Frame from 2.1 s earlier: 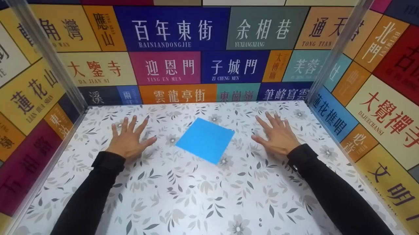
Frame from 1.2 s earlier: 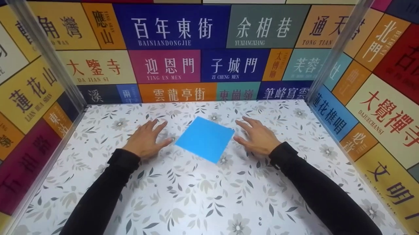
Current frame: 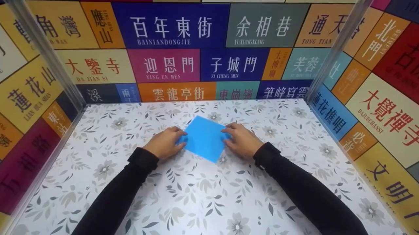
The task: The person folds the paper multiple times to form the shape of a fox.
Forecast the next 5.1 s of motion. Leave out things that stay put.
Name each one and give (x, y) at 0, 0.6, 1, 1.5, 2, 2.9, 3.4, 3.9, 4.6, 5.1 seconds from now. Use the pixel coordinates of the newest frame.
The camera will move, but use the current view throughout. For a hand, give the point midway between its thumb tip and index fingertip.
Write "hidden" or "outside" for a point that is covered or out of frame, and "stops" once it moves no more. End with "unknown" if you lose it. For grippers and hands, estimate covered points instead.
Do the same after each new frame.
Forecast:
blue square paper: (206, 139) (205, 139) (205, 139) (205, 139) (205, 140) (205, 142) (205, 143) (205, 145) (205, 147) (205, 152)
left hand: (191, 136) (193, 141) (194, 142) (193, 142) (193, 143) (192, 147) (192, 149) (192, 152) (192, 156) (193, 162)
right hand: (227, 133) (223, 140) (223, 142) (223, 142) (223, 142) (224, 144) (225, 145) (226, 146) (226, 148) (225, 151)

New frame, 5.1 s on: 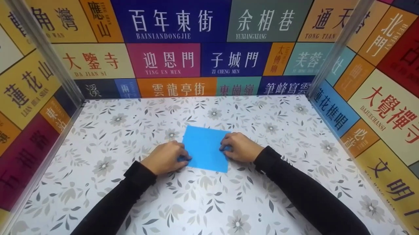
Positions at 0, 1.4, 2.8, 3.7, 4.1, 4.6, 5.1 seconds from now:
blue square paper: (206, 148) (205, 151) (206, 156) stops
left hand: (193, 159) (195, 145) (195, 148) (200, 150) (198, 148) stops
right hand: (226, 148) (225, 152) (226, 153) (224, 154) stops

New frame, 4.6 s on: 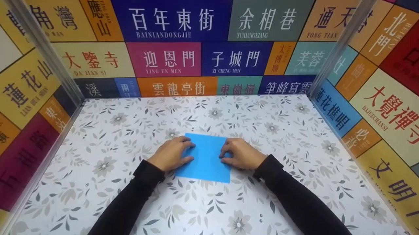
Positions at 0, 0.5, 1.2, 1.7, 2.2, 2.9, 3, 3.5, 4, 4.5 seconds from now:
left hand: (198, 149) (197, 147) (196, 145) (196, 144) (190, 135) (190, 130) (190, 130) stops

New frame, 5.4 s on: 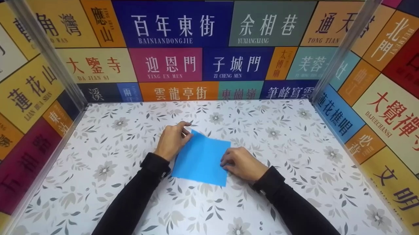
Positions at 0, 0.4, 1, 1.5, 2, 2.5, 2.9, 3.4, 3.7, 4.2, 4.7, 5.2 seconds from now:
blue square paper: (202, 159) (203, 161) (210, 163) (213, 163) (215, 163) stops
left hand: (196, 128) (199, 136) (209, 149) (214, 156) (216, 162) (219, 167) (221, 170) (221, 172) (221, 172) (223, 173) (225, 177) (225, 178)
right hand: (226, 163) (227, 163) (227, 164) (228, 164) (229, 164) (230, 164) (231, 164) (232, 164) stops

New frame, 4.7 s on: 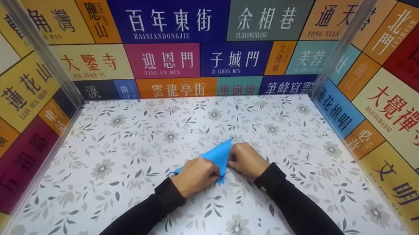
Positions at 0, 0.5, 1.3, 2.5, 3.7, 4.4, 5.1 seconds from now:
right hand: (233, 160) (234, 160) (226, 165) (226, 166) (226, 166) stops

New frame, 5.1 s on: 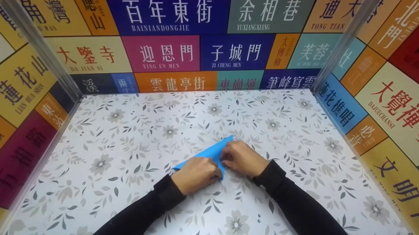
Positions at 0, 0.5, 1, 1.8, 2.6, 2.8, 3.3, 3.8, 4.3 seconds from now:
right hand: (226, 158) (226, 158) (223, 149) (223, 148) (224, 147) (224, 149) (227, 159) stops

